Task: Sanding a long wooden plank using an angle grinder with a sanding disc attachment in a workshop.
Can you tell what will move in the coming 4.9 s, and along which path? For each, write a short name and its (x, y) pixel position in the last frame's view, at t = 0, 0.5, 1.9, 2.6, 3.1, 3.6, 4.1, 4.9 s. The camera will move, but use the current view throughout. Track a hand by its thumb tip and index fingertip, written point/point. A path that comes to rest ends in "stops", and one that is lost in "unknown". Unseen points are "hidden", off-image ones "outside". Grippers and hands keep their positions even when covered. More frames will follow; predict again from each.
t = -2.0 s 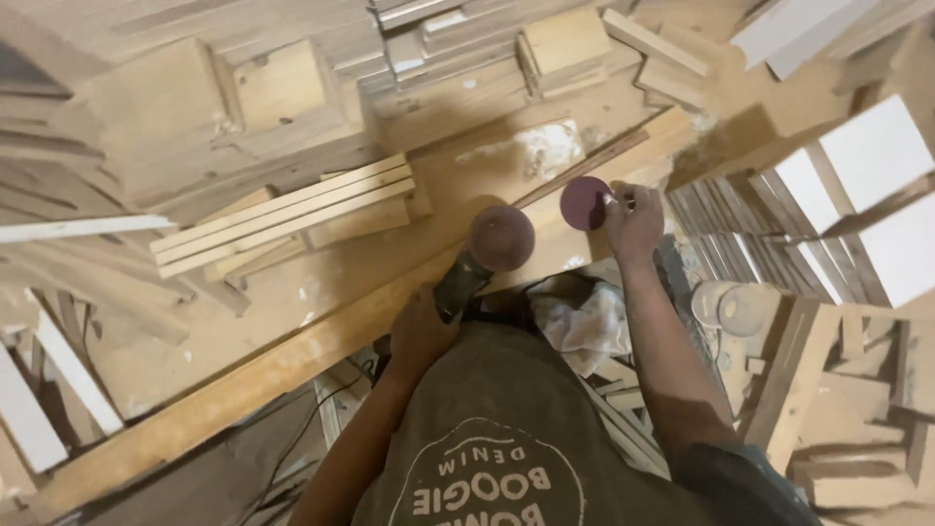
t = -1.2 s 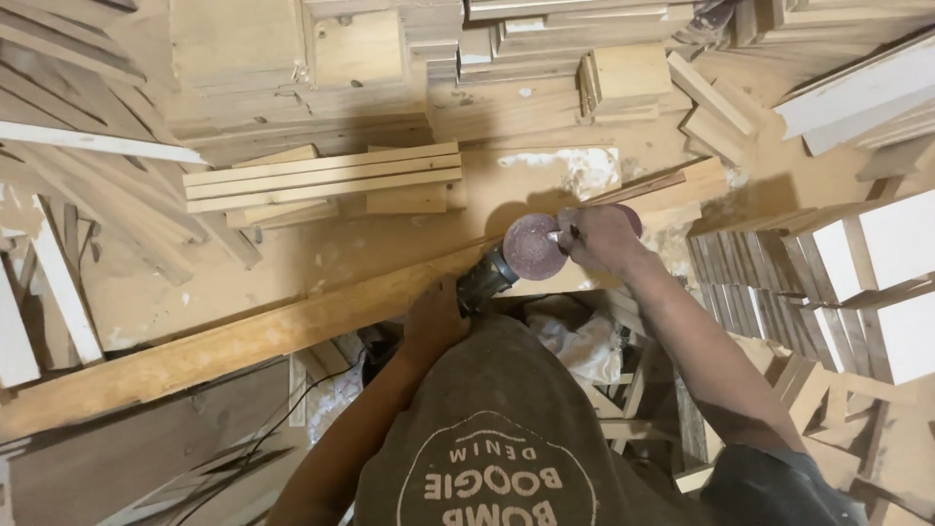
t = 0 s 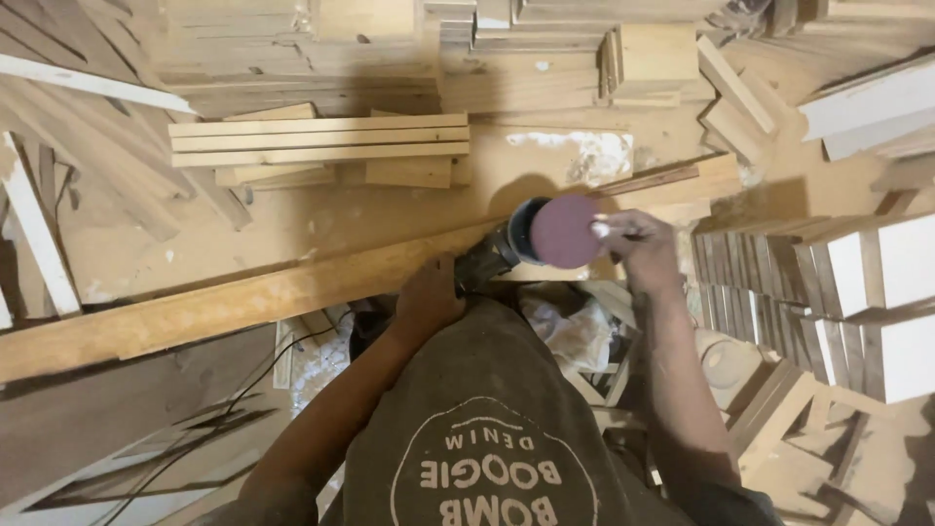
black angle grinder: (489, 259) (487, 257) (488, 257) (614, 242) (565, 323) (506, 350) (516, 390) (523, 374)
fresh maroon sanding disc: (567, 231) (543, 232) (536, 233) (677, 159) (639, 235) (574, 272) (599, 326) (542, 283)
left hand: (456, 291)/(449, 268) (459, 293)/(450, 268) (460, 292)/(453, 267) (582, 321)/(570, 246) (514, 390)/(535, 311) (450, 419)/(473, 355) (457, 447)/(481, 382) (293, 321)/(289, 264)
right hand: (596, 239)/(598, 219) (572, 230)/(569, 219) (564, 182)/(576, 143) (658, 239)/(609, 226) (579, 339)/(568, 284) (535, 343)/(497, 329) (561, 409)/(519, 369) (511, 366)/(526, 351)

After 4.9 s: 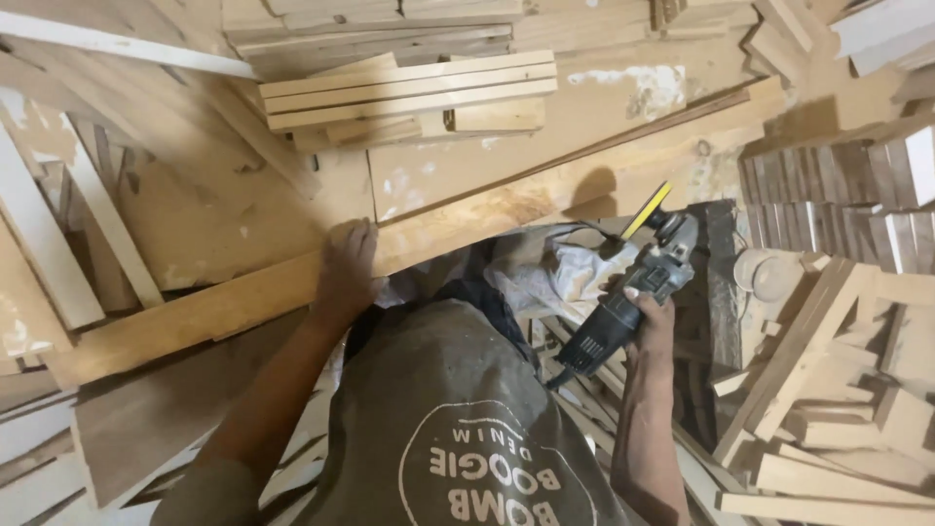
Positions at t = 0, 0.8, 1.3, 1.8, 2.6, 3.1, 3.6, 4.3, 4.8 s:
black angle grinder: (636, 297) (524, 250) (539, 231) (577, 217) (515, 270) (571, 247) (576, 222) (691, 236) (655, 264)
long knotty golden plank: (435, 231) (456, 227) (452, 225) (458, 223) (453, 226) (452, 226) (447, 226) (442, 226) (547, 197)
left hand: (384, 284)/(377, 226) (377, 226)/(366, 209) (374, 230)/(365, 215) (376, 233)/(368, 218) (376, 235)/(368, 219) (374, 237)/(366, 214) (371, 241)/(367, 217) (410, 272)/(384, 220) (531, 226)/(508, 183)
right hand: (625, 290)/(631, 277) (517, 283)/(537, 249) (513, 269)/(542, 239) (557, 250)/(586, 225) (516, 302)/(533, 270) (551, 277)/(579, 243) (561, 251)/(580, 230) (675, 226)/(676, 234) (644, 268)/(649, 264)

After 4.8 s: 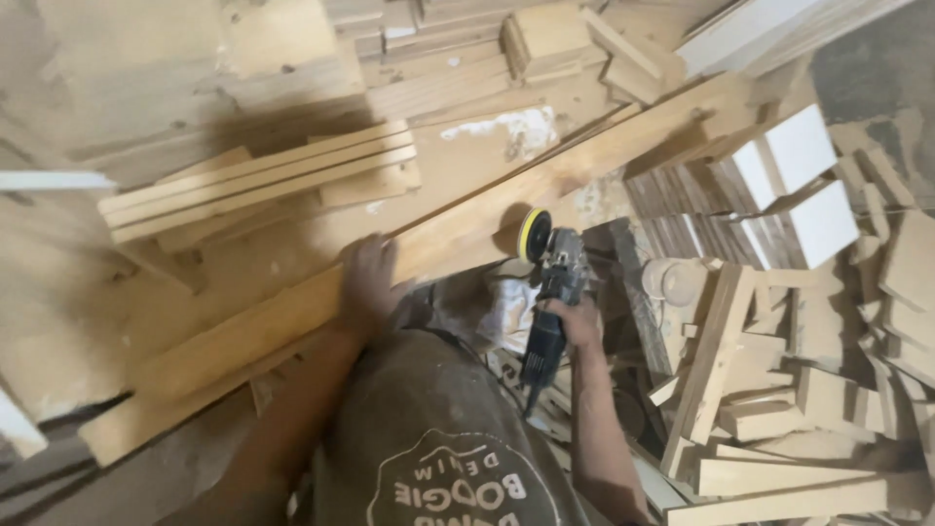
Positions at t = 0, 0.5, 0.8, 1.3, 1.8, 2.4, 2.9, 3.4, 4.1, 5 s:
black angle grinder: (557, 294) (519, 256) (384, 312) (404, 286) (490, 265) (518, 271) (472, 280) (332, 335) (381, 302) (230, 368)
long knotty golden plank: (446, 243) (452, 236) (432, 245) (404, 251) (402, 257) (412, 250) (407, 253) (404, 255) (387, 266) (422, 291)
left hand: (422, 279)/(395, 239) (226, 335)/(205, 313) (222, 326)/(212, 324) (213, 329)/(205, 325) (220, 325)/(210, 325) (220, 326)/(211, 322) (219, 327)/(208, 323) (213, 326)/(204, 327) (204, 330)/(201, 333) (279, 334)/(268, 335)
right hand: (543, 301)/(555, 293) (502, 294)/(528, 267) (387, 344)/(403, 307) (390, 341)/(417, 297) (471, 304)/(495, 275) (501, 304)/(525, 280) (472, 311)/(487, 291) (337, 378)/(351, 320) (383, 346)/(401, 294) (321, 393)/(268, 340)

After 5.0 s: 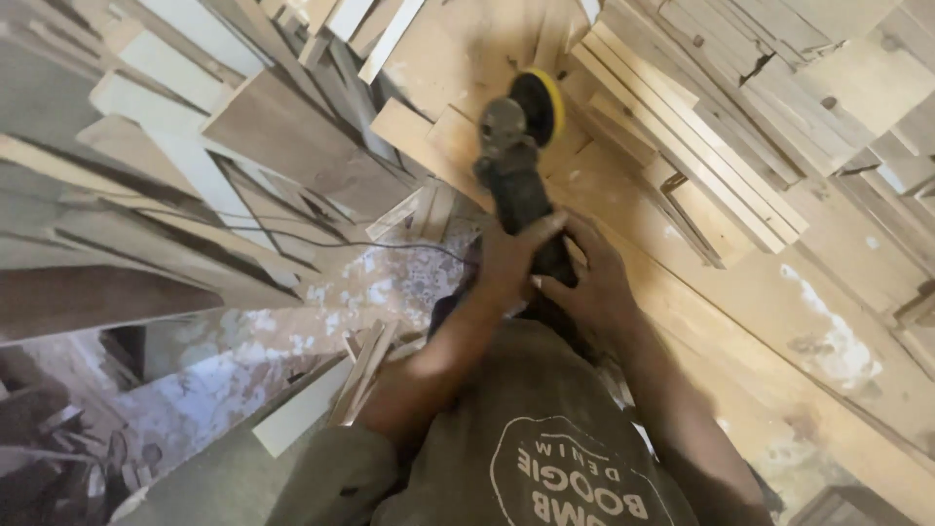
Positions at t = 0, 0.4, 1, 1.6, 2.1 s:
black angle grinder: (519, 187) (473, 221) (410, 155) (405, 162) (441, 192)
long knotty golden plank: (679, 324) (677, 308) (655, 294) (659, 296) (662, 297)
left hand: (568, 213)/(547, 202) (488, 270)/(454, 229) (434, 196)/(404, 172) (412, 202)/(394, 198) (448, 236)/(426, 211)
right hand: (532, 272)/(556, 206) (648, 286)/(682, 262) stops

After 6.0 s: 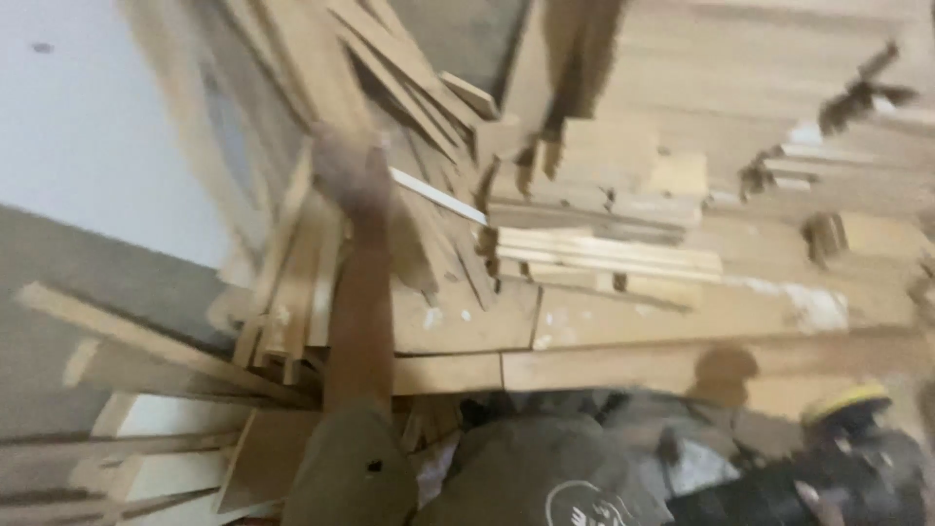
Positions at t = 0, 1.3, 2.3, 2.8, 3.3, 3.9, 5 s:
black angle grinder: (804, 482) (800, 411) outside outside (789, 412) (709, 391) (679, 427)
shorter pinkish wooden plank: (716, 361) (682, 361) (689, 358) (686, 360) (674, 362) (644, 363) (649, 363)
left hand: (376, 134)/(332, 131) (611, 358)/(609, 336) (616, 360)/(614, 335) (610, 361)/(609, 336) (586, 357)/(588, 333) (541, 360)/(534, 340) (536, 356)/(535, 337)
right hand: (803, 502)/(786, 481) (799, 439)/(807, 427) (869, 420)/(897, 413) (905, 437)/(926, 437) (785, 440)/(802, 437) (693, 426)/(723, 412) (677, 457)/(699, 440)

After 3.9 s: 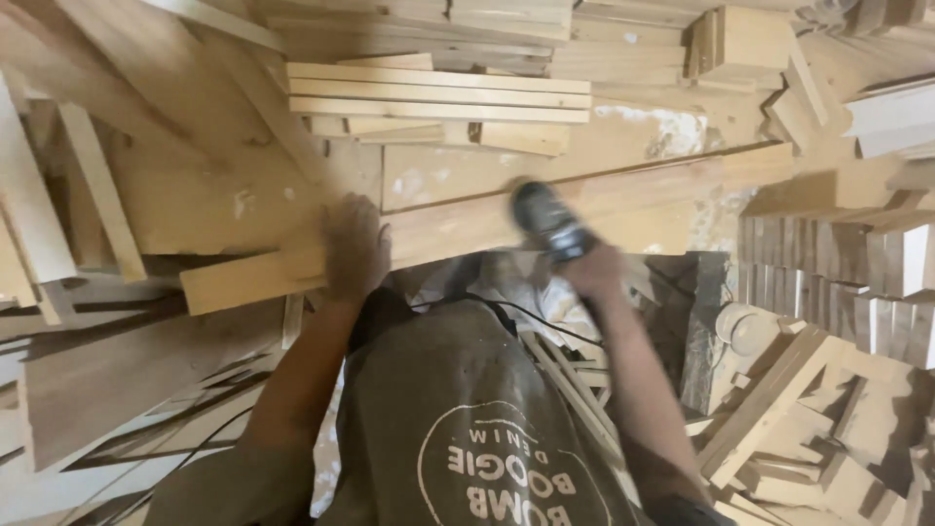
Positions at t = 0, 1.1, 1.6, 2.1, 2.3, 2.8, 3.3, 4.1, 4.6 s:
black angle grinder: (562, 237) (533, 276) (672, 277) (684, 340) (678, 329) (693, 307) (615, 271) (625, 237) (592, 268)
shorter pinkish wooden plank: (497, 218) (503, 216) (521, 214) (625, 196) (708, 97) (444, 212) (448, 228) (453, 226) (459, 220)
left hand: (388, 228)/(376, 205) (382, 223)/(377, 200) (461, 221)/(451, 187) (570, 228)/(570, 177) (617, 179)/(584, 166) (454, 215)/(442, 208) (445, 235)/(437, 243) (468, 213)/(458, 179) (462, 215)/(460, 178)
right hand: (544, 276)/(574, 253) (528, 308)/(552, 284) (664, 269)/(669, 272) (676, 328)/(677, 330) (673, 322)/(675, 321) (675, 303)/(684, 302) (595, 295)/(617, 276) (622, 259)/(630, 243) (595, 300)/(605, 271)

